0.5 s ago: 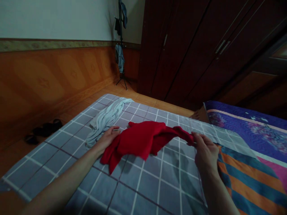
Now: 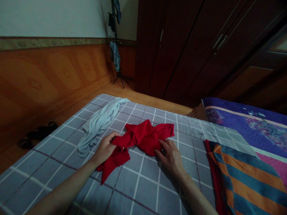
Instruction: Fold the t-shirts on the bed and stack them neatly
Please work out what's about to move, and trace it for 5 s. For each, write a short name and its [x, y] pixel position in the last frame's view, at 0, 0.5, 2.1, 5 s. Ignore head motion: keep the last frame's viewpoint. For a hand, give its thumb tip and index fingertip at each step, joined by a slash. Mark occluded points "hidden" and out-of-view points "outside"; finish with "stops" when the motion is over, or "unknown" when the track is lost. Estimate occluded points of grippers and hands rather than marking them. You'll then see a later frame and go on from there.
red printed t-shirt: [141, 139] [144, 159] [167, 179] [138, 160]
left hand: [121, 141]/[121, 140] [104, 129]/[107, 126] [135, 143]/[143, 129] [108, 153]/[111, 151]
right hand: [157, 148]/[158, 140] [201, 154]/[198, 152] [198, 184]/[196, 181] [185, 192]/[180, 192]

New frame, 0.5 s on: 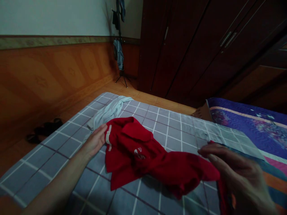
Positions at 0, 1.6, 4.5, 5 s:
red printed t-shirt: [148, 158] [171, 179] [142, 159] [142, 152]
left hand: [109, 127]/[111, 124] [139, 142]/[147, 128] [113, 150]/[115, 148] [132, 109]/[132, 106]
right hand: [208, 155]/[205, 153] [204, 185]/[202, 182] [189, 193]/[184, 193] [174, 120]/[176, 120]

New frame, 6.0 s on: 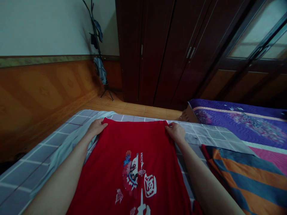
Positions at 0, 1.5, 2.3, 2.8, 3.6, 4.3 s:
red printed t-shirt: [134, 172] [142, 177] [135, 201] [132, 206] [130, 209] [132, 211]
left hand: [107, 124]/[106, 125] [81, 187]/[87, 172] outside/[50, 214] [34, 206]/[41, 206] outside outside
right hand: [167, 126]/[168, 127] [172, 125]/[174, 125] outside unknown

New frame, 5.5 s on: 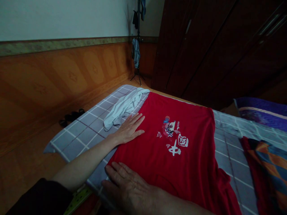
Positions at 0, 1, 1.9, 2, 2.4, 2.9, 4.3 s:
red printed t-shirt: [170, 149] [169, 151] [164, 149] [164, 151] [166, 148] [165, 148] [161, 143]
left hand: [145, 132]/[145, 118] [131, 137]/[129, 138] [196, 210]/[197, 212] outside outside outside outside
right hand: outside/[103, 183] outside/[102, 182] [240, 195]/[224, 168] [234, 195]/[219, 172] [276, 212]/[275, 212] [240, 173]/[237, 162] [214, 119]/[218, 120]

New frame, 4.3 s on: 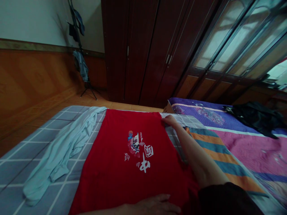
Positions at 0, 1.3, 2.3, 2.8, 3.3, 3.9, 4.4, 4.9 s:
red printed t-shirt: [130, 162] [132, 166] [130, 167] stops
right hand: [162, 120]/[164, 119] [166, 136]/[167, 136] [177, 150]/[180, 152] [190, 166]/[195, 170] unknown

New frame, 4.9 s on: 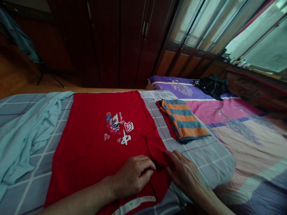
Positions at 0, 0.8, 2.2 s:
left hand: [153, 171]/[157, 174] [154, 192]/[160, 182] [155, 195]/[162, 179]
right hand: [170, 165]/[164, 157] [175, 166]/[167, 162] [148, 137]/[146, 125]

